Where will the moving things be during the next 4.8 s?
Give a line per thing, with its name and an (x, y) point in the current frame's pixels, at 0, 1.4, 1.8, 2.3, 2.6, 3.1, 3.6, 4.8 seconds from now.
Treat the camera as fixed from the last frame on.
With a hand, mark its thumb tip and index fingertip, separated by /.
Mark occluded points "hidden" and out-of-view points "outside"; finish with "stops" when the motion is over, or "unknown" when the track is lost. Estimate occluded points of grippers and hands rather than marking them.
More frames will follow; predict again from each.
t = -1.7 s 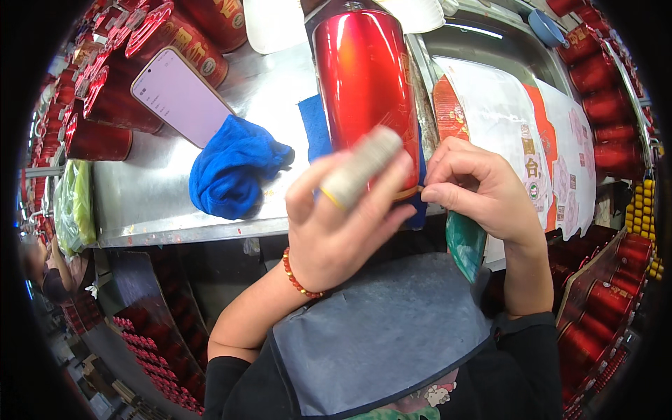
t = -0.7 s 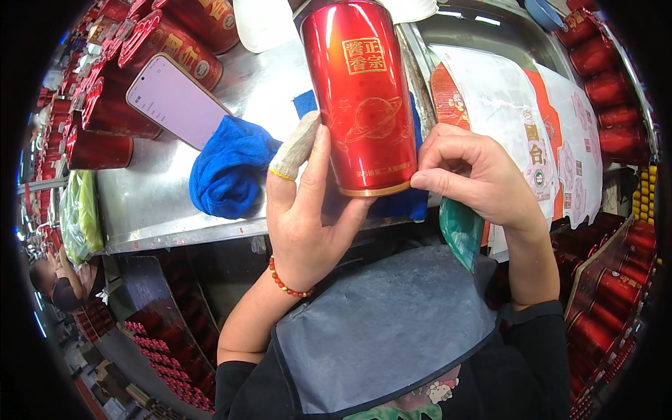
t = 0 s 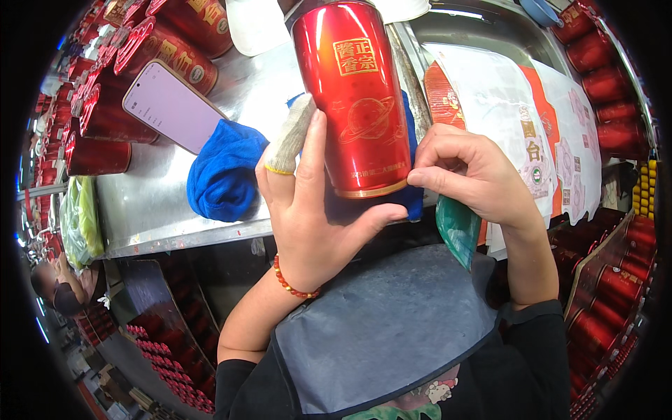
green plastic squeegee: (458, 228) (452, 230) (452, 229) (445, 91) (406, 110) (412, 113) (439, 78) (408, 93)
thin gold decal strip: (373, 192) (375, 191) (380, 190) (379, 185) (389, 183) (381, 186) stops
left hand: (391, 201)/(322, 114) (361, 185)/(305, 105) (369, 188)/(312, 106) (348, 224)/(358, 208) (355, 215)/(376, 206) (347, 222)/(362, 207) (354, 222)/(365, 203) (357, 227)/(369, 209)
right hand: (411, 178)/(419, 180) (399, 190)/(392, 127) (399, 190)/(391, 129) (383, 55)/(376, 78) (318, 73)/(353, 54) (323, 79)/(365, 47) (355, 47)/(367, 34) (327, 64)/(353, 51)

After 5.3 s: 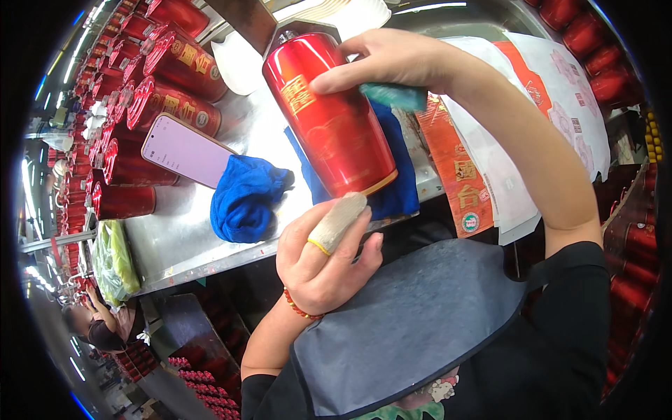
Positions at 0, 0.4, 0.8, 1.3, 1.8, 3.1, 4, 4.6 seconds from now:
green plastic squeegee: (396, 98) (398, 81) (395, 93) (402, 90) (401, 88) (382, 98) (397, 79) (411, 74)
thin gold decal strip: (378, 186) (377, 185) (374, 189) (384, 187) (381, 187) (386, 184) (396, 181) (386, 188)
left hand: (364, 230)/(367, 209) (365, 233)/(366, 211) (346, 221)/(325, 182) unknown
right hand: (308, 100)/(324, 71) (326, 81)/(328, 80) (311, 90)/(324, 71) (317, 86)/(328, 72) (316, 90)/(329, 71) (295, 90)/(326, 60) (317, 65)/(335, 78) (336, 41)/(358, 73)

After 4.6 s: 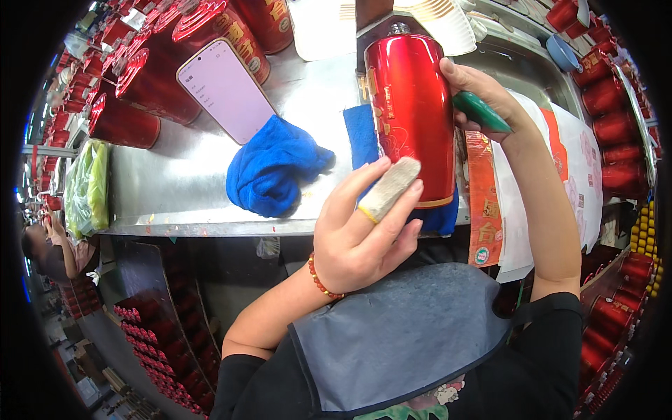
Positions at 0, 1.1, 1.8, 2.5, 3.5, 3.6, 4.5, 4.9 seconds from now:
red bottle with gold lettering: (414, 118) (407, 117) (408, 113) (399, 114) (401, 116) (407, 115) (405, 115) (398, 118)
green plastic squeegee: (481, 111) (472, 110) (478, 98) (442, 122) (441, 121) (473, 105) (435, 126) (479, 120)
thin gold decal strip: (430, 204) (422, 202) (413, 199) hidden (422, 194) (426, 195) (411, 199) (405, 200)
left hand: (407, 217)/(418, 183) (382, 232)/(405, 219) (412, 195)/(418, 142) (398, 225)/(427, 220) (396, 227)/(414, 215) (399, 227)/(416, 215) (442, 222)/(451, 205) (402, 197)/(388, 142)
right hand: (435, 53)/(429, 88) (424, 73)/(405, 87) (432, 65)/(426, 76) (382, 87)/(401, 71) (374, 90)/(403, 73) (407, 79)/(411, 89) (376, 98)/(401, 80) (444, 74)/(421, 90)

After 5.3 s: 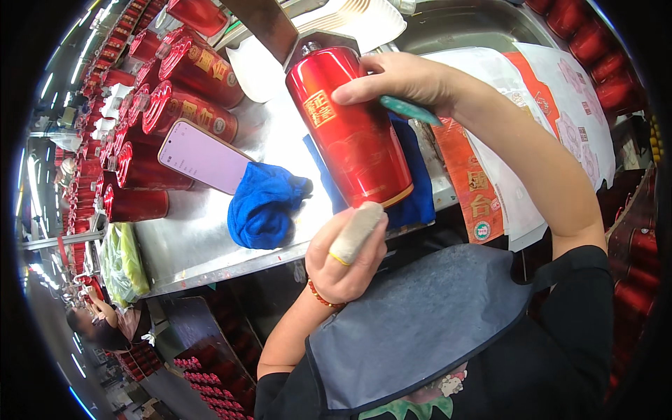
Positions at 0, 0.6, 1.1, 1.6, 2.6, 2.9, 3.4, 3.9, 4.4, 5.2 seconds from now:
red bottle with gold lettering: (351, 128) (350, 127) (354, 126) (346, 134) hidden hidden (612, 365) hidden hidden hidden
green plastic squeegee: (410, 110) (402, 115) (424, 98) (390, 118) hidden hidden hidden hidden outside outside
thin gold decal strip: (394, 199) (402, 194) (395, 199) (375, 204) hidden hidden hidden hidden hidden hidden
left hand: (369, 228)/(382, 217) (388, 229)/(395, 218) (374, 232)/(378, 218) (382, 199)/(327, 124) (456, 311)/(490, 174) (487, 250)/(500, 148) (506, 195)/(518, 148) (447, 237)/(471, 212) (358, 243)/(336, 222) (364, 232)/(338, 201)
right hand: (334, 107)/(340, 88) (322, 117)/(346, 88) (349, 90)/(352, 93) (313, 80)/(345, 84) unknown

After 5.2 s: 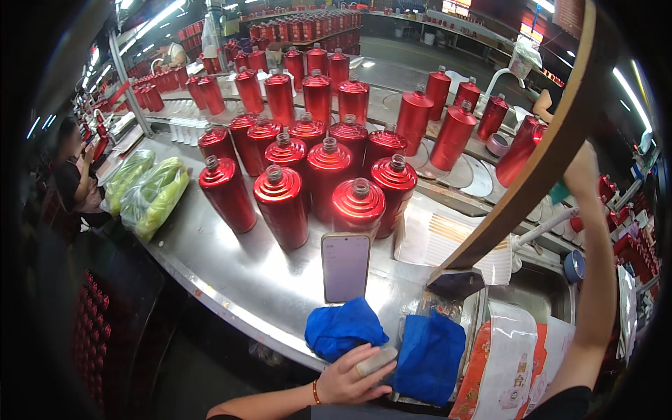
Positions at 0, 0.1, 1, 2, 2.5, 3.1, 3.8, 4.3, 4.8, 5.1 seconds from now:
green plastic squeegee: (559, 192) (584, 213) (482, 354) (528, 378) (532, 372) (537, 365) (524, 375) (540, 292) (522, 290) (528, 291)
glossy red bottle: (519, 160) (546, 185) (430, 343) (448, 327) (458, 319) (449, 327) (425, 327) (423, 329) (428, 332) (435, 332)
clear decal with gold characters: hidden hidden hidden hidden hidden hidden (514, 370) (524, 286) (502, 282) (509, 283)
left hand: (389, 388)/(392, 363) (396, 381)/(403, 354) (456, 325)/(424, 281) (442, 342)/(422, 296) (461, 329)/(436, 284) (452, 340)/(429, 296) (422, 335)/(413, 296) (424, 340)/(410, 297) (429, 345)/(412, 298) (439, 346)/(419, 299)
right hand: (539, 134)/(546, 134) (571, 149)/(575, 153) (457, 318)/(449, 299) (509, 343)/(514, 340) unknown

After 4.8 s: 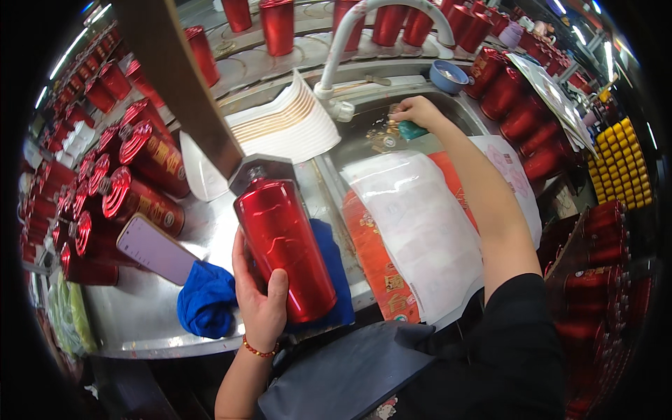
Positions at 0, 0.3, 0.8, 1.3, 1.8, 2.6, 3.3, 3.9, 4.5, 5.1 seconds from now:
green plastic squeegee: (412, 130) (419, 128) (441, 217) (332, 246) (327, 239) (325, 228) (367, 261) (356, 276) (363, 273) (368, 262)
clear decal with gold characters: (382, 134) (391, 131) (360, 194) (294, 242) (292, 239) (289, 234) (290, 230) (288, 234) (291, 233) (296, 230)
left hand: (281, 268)/(241, 226) (298, 261)/(249, 222) (289, 253)/(262, 213) (320, 282)/(249, 223) (309, 283)/(250, 223) (282, 247)/(239, 205) (298, 255)/(245, 209) (303, 257)/(244, 209) (275, 233)/(239, 197) (291, 198)/(258, 165)
right hand: (391, 121)/(395, 117) (397, 116)/(400, 116) (395, 178)/(385, 160) (283, 220)/(273, 207) (277, 200)/(274, 193) (277, 185)/(272, 171) (319, 220)/(313, 185) (309, 232)/(312, 225) (309, 231)/(316, 224) (307, 232)/(314, 220)

